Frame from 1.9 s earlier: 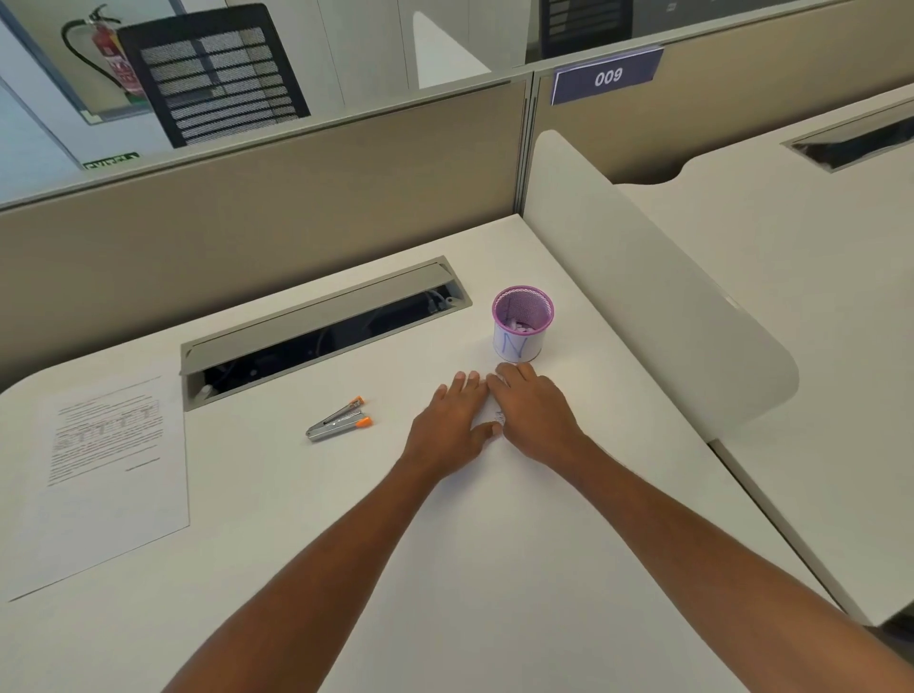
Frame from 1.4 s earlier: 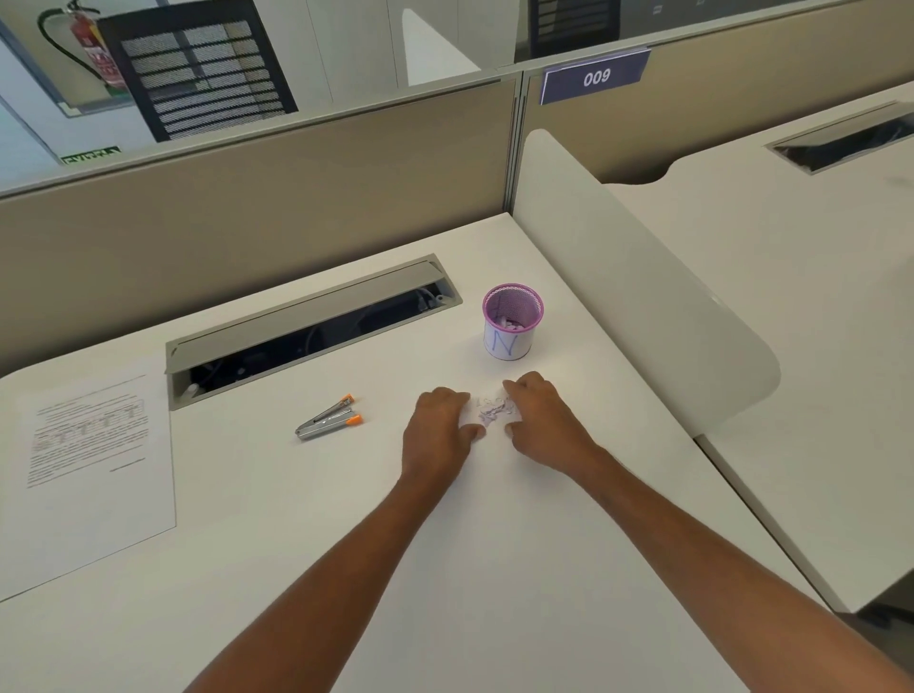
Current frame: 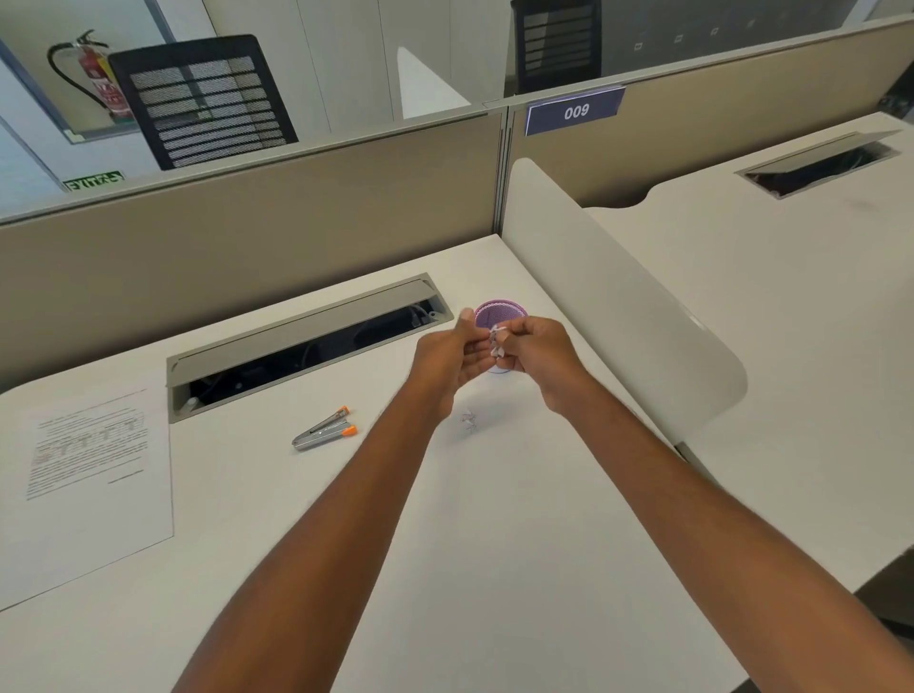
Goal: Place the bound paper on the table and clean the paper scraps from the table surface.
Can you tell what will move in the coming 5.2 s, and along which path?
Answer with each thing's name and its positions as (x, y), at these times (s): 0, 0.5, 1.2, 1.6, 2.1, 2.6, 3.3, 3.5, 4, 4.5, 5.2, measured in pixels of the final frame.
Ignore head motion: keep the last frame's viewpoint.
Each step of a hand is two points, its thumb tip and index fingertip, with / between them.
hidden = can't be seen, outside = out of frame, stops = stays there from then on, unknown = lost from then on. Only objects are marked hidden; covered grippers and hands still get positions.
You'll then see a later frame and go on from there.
pinch of tiny paper scraps: (468, 419) (468, 419) (468, 419) (459, 424) (473, 381) (488, 335) (496, 332) hidden hidden hidden hidden
left hand: (471, 315)/(491, 340) (452, 262)/(470, 299) (453, 422)/(443, 386) (457, 446)/(438, 403) (457, 446)/(439, 401) (457, 446)/(439, 399) (472, 425)/(458, 408) (475, 418)/(469, 412) (440, 411)/(451, 410) (492, 323)/(491, 330) (481, 324)/(486, 334)
right hand: (500, 339)/(494, 339) (512, 288)/(507, 308) (484, 426)/(473, 403) (490, 446)/(472, 437) (487, 455)/(470, 432) (511, 342)/(496, 337) (520, 341)/(506, 332) (515, 390)/(503, 380) (489, 425)/(486, 428) (486, 421)/(490, 430) (495, 423)/(489, 426)

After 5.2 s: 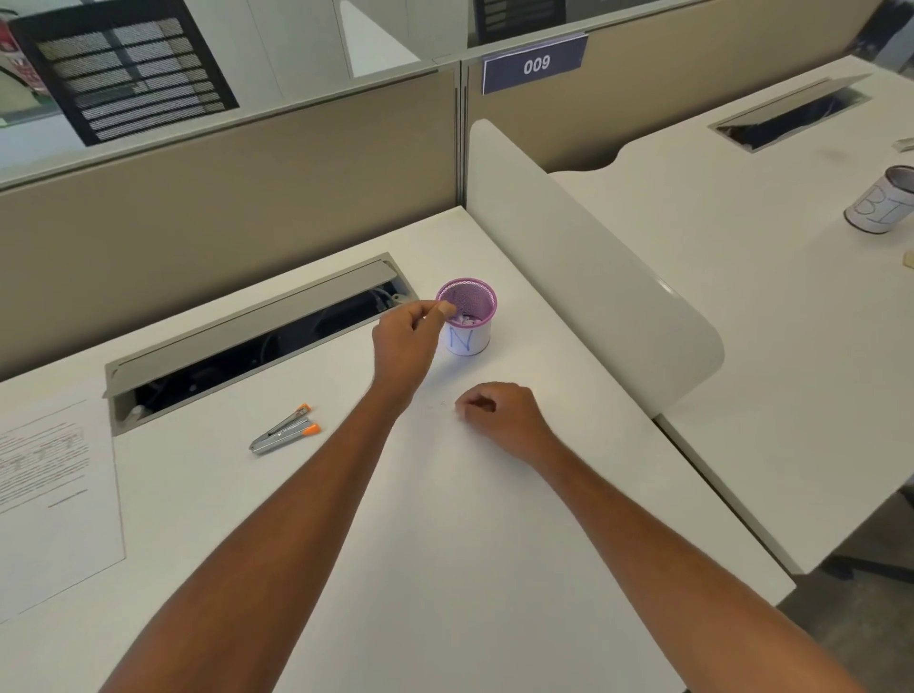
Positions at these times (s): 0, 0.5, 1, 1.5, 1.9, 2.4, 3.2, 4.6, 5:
left hand: (443, 307)/(450, 317) (421, 410)/(425, 404) (416, 411)/(420, 412) (409, 409)/(415, 405) (412, 408)/(419, 401) (425, 411)/(427, 410) (407, 414)/(418, 411) (425, 409)/(424, 410) (412, 408)/(410, 415)
right hand: (466, 410)/(461, 413) (463, 420)/(449, 416) (467, 416)/(462, 422) (459, 403)/(448, 390) (446, 404)/(447, 404) (452, 396)/(459, 399) (481, 302)/(477, 314) (450, 400)/(458, 407) (472, 332)/(474, 341)

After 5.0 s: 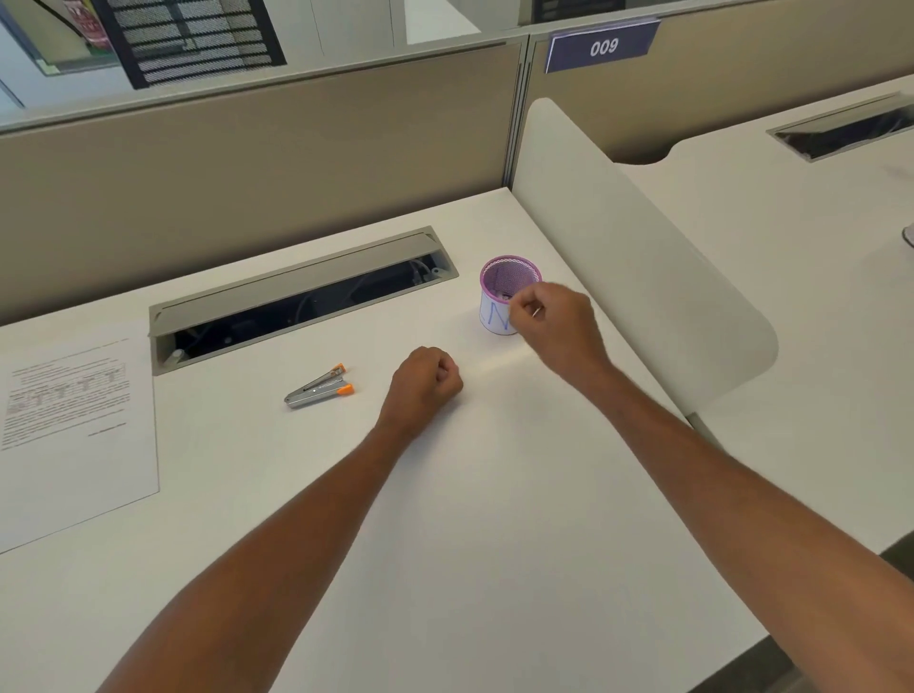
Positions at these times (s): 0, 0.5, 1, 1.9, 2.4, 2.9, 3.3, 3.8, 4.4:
left hand: (446, 380)/(444, 386) (442, 362)/(446, 371) (443, 402)/(437, 361) (455, 377)/(455, 364) (466, 367)/(466, 366) (470, 366)/(471, 368) (463, 377)/(457, 378) (491, 278)/(488, 295) (488, 270)/(488, 285)
right hand: (518, 307)/(519, 317) (538, 279)/(526, 276) (468, 374)/(462, 378) (488, 369)/(483, 370) (490, 363)/(488, 363) (493, 364)/(491, 364) stops

